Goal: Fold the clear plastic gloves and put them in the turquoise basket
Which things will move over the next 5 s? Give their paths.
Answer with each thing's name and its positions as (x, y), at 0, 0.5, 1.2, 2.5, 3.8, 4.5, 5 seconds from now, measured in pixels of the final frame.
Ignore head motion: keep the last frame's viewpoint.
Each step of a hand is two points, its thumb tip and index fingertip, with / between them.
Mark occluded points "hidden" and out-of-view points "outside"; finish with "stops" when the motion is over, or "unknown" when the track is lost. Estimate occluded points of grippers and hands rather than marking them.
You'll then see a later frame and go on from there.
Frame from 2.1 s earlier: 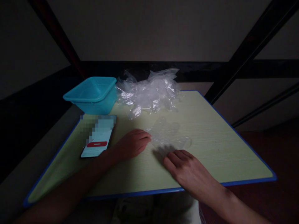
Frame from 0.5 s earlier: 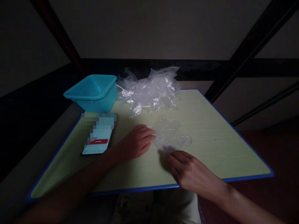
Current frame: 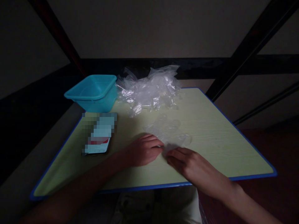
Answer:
clear plastic glove: (167, 135) (167, 135) (167, 135) (169, 134) (174, 168) (164, 137) (166, 135)
left hand: (160, 151)/(160, 154) (160, 152)/(160, 155) (160, 152)/(159, 154) (157, 141)/(158, 142) (152, 133)/(148, 135) (149, 121)/(149, 121) (147, 118)/(146, 115)
right hand: (173, 162)/(168, 164) (171, 159)/(167, 164) (174, 157)/(166, 161) (176, 152)/(170, 152) (199, 139)/(200, 147) (177, 123)/(179, 127) (179, 121)/(183, 127)

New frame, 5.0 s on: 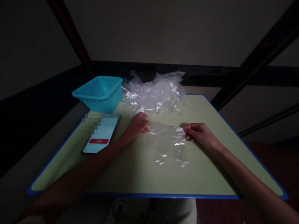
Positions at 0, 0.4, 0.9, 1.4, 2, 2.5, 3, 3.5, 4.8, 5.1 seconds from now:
clear plastic glove: (166, 141) (163, 151) (164, 151) (163, 151) (163, 152) (160, 145) (161, 140) (162, 136) (157, 136) (157, 136)
left hand: (148, 122)/(148, 118) (145, 118)/(145, 118) (175, 165)/(181, 147) (176, 170)/(180, 151) (154, 148)/(159, 142) (157, 177)/(156, 155) (149, 153)/(148, 159) (149, 142)/(147, 147) (141, 149)/(144, 132) (139, 148)/(143, 132)
right hand: (181, 128)/(185, 134) (187, 151)/(184, 159) (193, 159)/(189, 153) (192, 162)/(185, 163) (185, 156)/(174, 151) (182, 150)/(173, 147) (182, 144)/(177, 146) (175, 130)/(180, 139) (170, 127)/(171, 132) (170, 127)/(171, 132)

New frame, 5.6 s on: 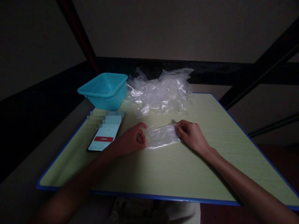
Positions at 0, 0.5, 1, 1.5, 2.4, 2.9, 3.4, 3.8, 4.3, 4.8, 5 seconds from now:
left hand: (145, 147)/(148, 132) (144, 147)/(148, 132) (164, 137)/(167, 132) (178, 146)/(179, 131) (174, 147)/(169, 130) (177, 154)/(166, 132) (176, 154)/(166, 132) (176, 155)/(168, 132) (173, 154)/(166, 133) (165, 152)/(162, 134) (166, 153)/(162, 134)
right hand: (176, 126)/(176, 132) (177, 127)/(176, 129) (184, 121)/(183, 120) (185, 125)/(183, 124) (171, 138)/(165, 125) (166, 142)/(164, 127) (166, 142)/(164, 127) (170, 139)/(164, 127) (164, 144)/(164, 127) stops

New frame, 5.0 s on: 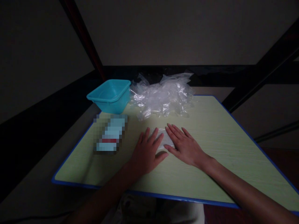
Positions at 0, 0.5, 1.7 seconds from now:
right hand: (164, 146)/(165, 129) (176, 148)/(171, 137) (180, 140)/(178, 142)

